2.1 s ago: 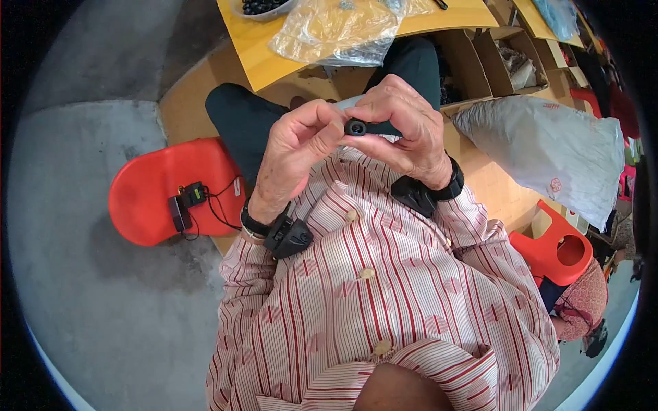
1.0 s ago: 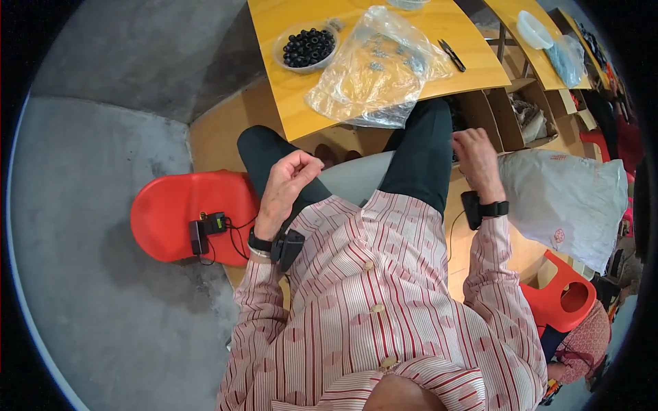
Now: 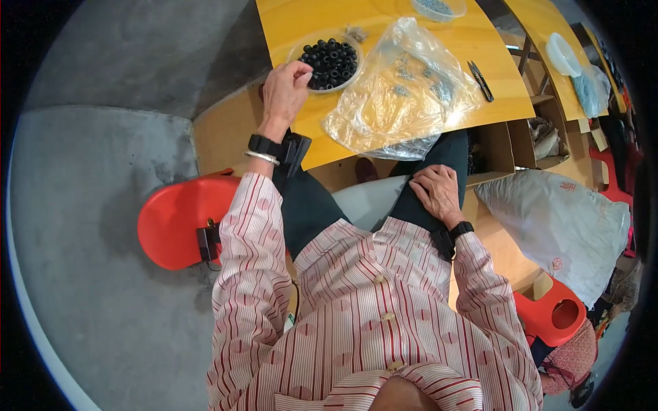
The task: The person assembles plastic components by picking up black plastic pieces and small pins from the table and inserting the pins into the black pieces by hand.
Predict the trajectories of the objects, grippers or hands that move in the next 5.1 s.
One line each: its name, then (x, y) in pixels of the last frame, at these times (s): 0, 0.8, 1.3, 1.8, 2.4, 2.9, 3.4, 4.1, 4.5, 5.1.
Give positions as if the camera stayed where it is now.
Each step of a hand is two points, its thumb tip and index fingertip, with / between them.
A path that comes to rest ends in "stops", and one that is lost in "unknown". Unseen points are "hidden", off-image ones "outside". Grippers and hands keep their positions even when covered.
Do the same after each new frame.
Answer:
round black plastic piece: hidden (310, 57) (335, 99) (348, 112) (357, 122) (366, 124) stops
small metal pin: hidden hidden hidden hidden hidden hidden hidden (414, 93) (403, 97) (370, 120)
left hand: (308, 76)/(306, 71) (310, 63)/(313, 54) (340, 109)/(340, 92) (355, 121)/(353, 105) (358, 125)/(360, 120) (368, 133)/(369, 122) (368, 132)/(368, 120) (367, 129)/(369, 117) (365, 125)/(369, 117) (363, 124)/(370, 120)
right hand: (415, 187)/(417, 182) (416, 185)/(419, 182) (416, 186)/(419, 183) (418, 186)/(419, 182) (417, 186)/(419, 183) (418, 186)/(419, 183) (425, 102)/(426, 98) (418, 98)/(420, 95) (407, 104)/(410, 100) (386, 129)/(379, 115)

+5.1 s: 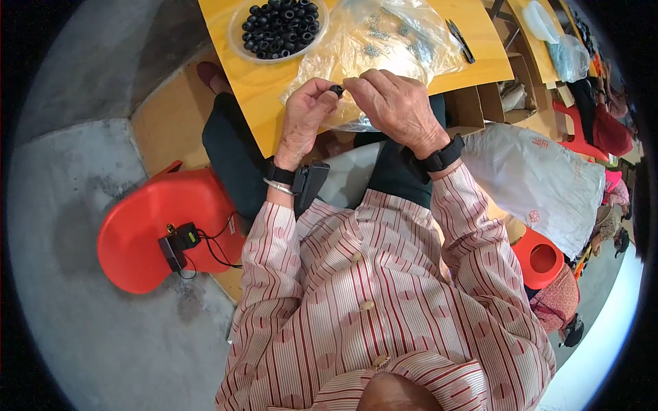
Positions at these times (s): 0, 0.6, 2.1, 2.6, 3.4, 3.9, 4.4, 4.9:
round black plastic piece: (336, 90) (331, 87) hidden (345, 89) (347, 127) (364, 143) (368, 146) (373, 152)
small black plastic insert: hidden hidden hidden hidden (360, 113) (374, 137) (379, 144) (385, 151)
left hand: (334, 94)/(338, 87) (322, 85)/(339, 87) (349, 98)/(349, 90) (347, 95)/(347, 86) (343, 132)/(348, 123) (363, 150)/(364, 135) (371, 151)/(366, 135) (381, 165)/(370, 142)
right hand: (363, 98)/(356, 82) (351, 101)/(348, 84) (279, 32)/(281, 28) (280, 26)/(282, 17) (368, 112)/(356, 104) (381, 135)/(373, 128) (384, 145)/(381, 132) (389, 151)/(386, 141)

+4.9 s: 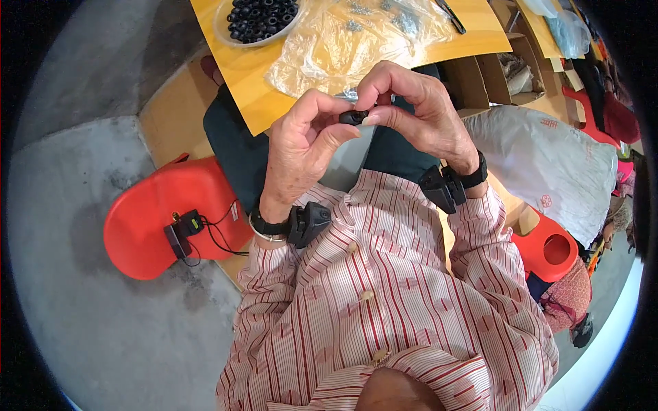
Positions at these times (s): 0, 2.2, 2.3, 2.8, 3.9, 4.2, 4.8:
small black plastic insert: (362, 115) (362, 123) (362, 124) (356, 124) (355, 126) stops
left hand: (359, 130)/(346, 108) (356, 131)/(350, 114) (356, 132)/(351, 114) (350, 123)/(352, 110) (350, 119)/(355, 118) (343, 116)/(355, 115) (339, 121)/(353, 118)
right hand: (366, 116)/(361, 104) (365, 125)/(367, 113) (365, 126)/(366, 114) (356, 127)/(361, 123) (354, 124)/(350, 132) (354, 121)/(349, 129) (352, 122)/(337, 129)

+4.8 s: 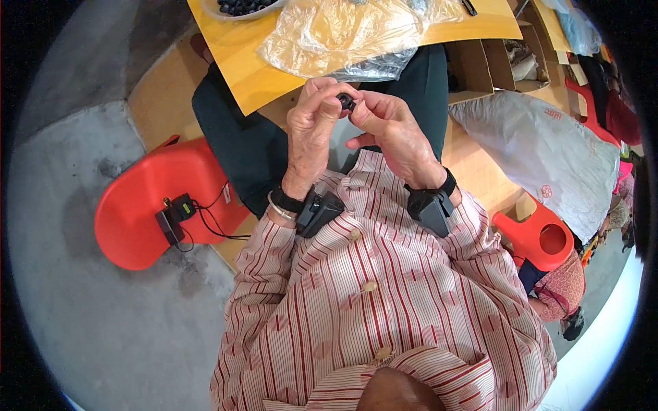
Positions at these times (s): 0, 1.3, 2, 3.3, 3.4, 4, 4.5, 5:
round black plastic piece: (344, 101) (344, 121) (340, 53) hidden hidden hidden hidden hidden
left hand: (339, 98)/(354, 96) (341, 125)/(350, 112) (336, 61)/(338, 51) (321, 63)/(324, 56) (319, 62)/(323, 57) (332, 64)/(333, 57) (337, 73)/(333, 59) (339, 74)/(332, 59)
right hand: (354, 100)/(337, 108) (351, 119)/(349, 121) (375, 50)/(373, 65) (306, 12)/(321, 11) (305, 13)/(320, 12) (299, 6)/(316, 13) (274, 30)/(295, 34) (269, 58)/(287, 44)

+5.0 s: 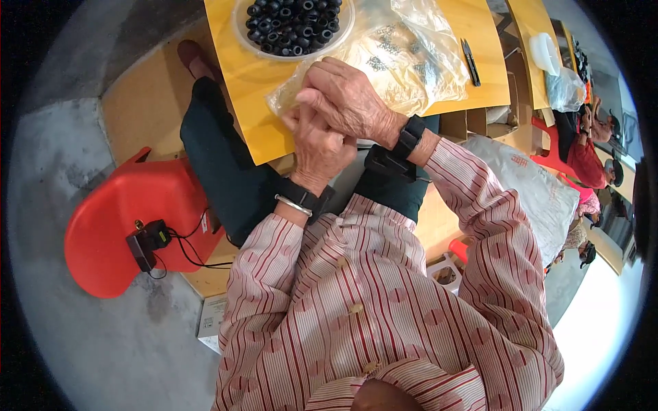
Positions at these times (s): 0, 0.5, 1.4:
right hand: (296, 106)/(312, 91) (301, 90)/(307, 92) (297, 91)/(305, 89)

